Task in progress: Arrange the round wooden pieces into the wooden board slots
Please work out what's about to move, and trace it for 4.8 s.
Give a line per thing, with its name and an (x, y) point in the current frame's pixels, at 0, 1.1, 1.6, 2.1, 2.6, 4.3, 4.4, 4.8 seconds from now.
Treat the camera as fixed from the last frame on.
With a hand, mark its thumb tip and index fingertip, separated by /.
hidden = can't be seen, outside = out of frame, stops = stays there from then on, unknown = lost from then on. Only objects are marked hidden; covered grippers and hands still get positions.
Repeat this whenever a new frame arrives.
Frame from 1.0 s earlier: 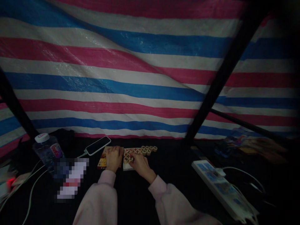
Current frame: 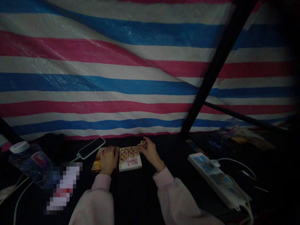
round wooden chess piece: (142, 143) (150, 149) stops
round wooden chess piece: hidden hidden hidden (122, 160) (123, 156) (154, 149) stops
right hand: (142, 145)/(142, 138) (150, 151)/(150, 147) (150, 151)/(149, 148) (130, 159)/(127, 156) (125, 159)/(125, 154) (154, 150)/(153, 146) (154, 151)/(153, 146) (156, 150)/(155, 143)

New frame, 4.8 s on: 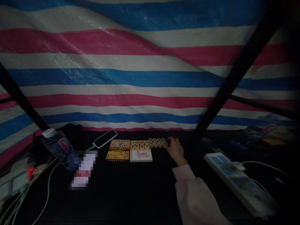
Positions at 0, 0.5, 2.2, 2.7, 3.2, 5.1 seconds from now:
right hand: (169, 145)/(168, 139) (164, 143)/(162, 139) (141, 177)/(137, 178) (149, 151)/(146, 149) (149, 151)/(145, 147) (153, 150)/(152, 146)

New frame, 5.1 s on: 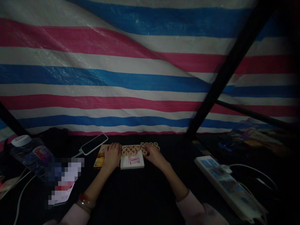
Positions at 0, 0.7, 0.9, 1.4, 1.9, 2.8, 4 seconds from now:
round wooden chess piece: (134, 151) (133, 152) (133, 152) (149, 152) (151, 153) (150, 155) (150, 157)
left hand: (120, 147)/(121, 145) (120, 147)/(120, 145) (120, 147)/(120, 145) (120, 147)/(120, 146) (120, 147)/(120, 146) (120, 147)/(120, 146) (108, 140)/(98, 135)
right hand: (145, 154)/(144, 151) (134, 155)/(133, 151) (134, 155)/(133, 150) (149, 155)/(148, 152) (153, 155)/(150, 151) (150, 157)/(148, 149) (154, 156)/(152, 147)

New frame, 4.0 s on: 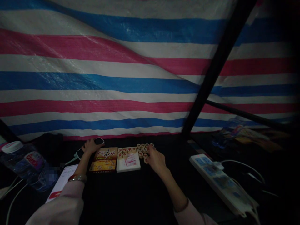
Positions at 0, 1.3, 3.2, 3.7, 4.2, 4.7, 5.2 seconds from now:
round wooden chess piece: hidden hidden (124, 156) (124, 154) (144, 146) (150, 154) (150, 155)
right hand: (149, 157)/(147, 148) (148, 157)/(146, 154) (124, 158)/(124, 153) (125, 157)/(124, 152) (143, 149)/(143, 145) (151, 157)/(151, 152) (151, 157)/(149, 154)

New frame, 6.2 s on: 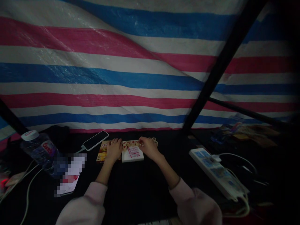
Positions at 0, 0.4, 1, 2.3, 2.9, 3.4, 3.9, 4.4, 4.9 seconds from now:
round wooden chess piece: (124, 148) (126, 147) (142, 142) (157, 147) hidden hidden hidden hidden hidden
round wooden chess piece: hidden hidden hidden (138, 142) (138, 142) (138, 142) (137, 143) (147, 149) (147, 154)
right hand: (141, 146)/(139, 143) (125, 150)/(125, 148) (141, 143)/(141, 141) (158, 150)/(157, 144) (139, 143)/(138, 139) (137, 144)/(138, 139) (136, 145)/(138, 142) (147, 151)/(147, 149) (149, 156)/(150, 156)

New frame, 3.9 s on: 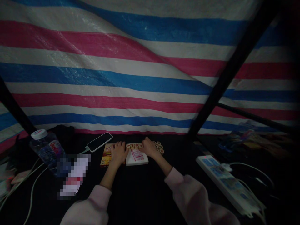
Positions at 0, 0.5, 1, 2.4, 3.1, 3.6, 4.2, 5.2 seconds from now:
round wooden chess piece: (142, 146) (152, 153) (152, 159) hidden (150, 156) stops
round wooden chess piece: hidden (137, 146) (137, 146) (136, 145) (156, 153) (156, 157) stops
right hand: (141, 148)/(143, 146) (152, 156)/(152, 154) (154, 161)/(155, 161) (137, 146)/(137, 144) (154, 156)/(153, 150) (156, 160)/(154, 153) (156, 160)/(153, 156) (155, 159)/(154, 156)

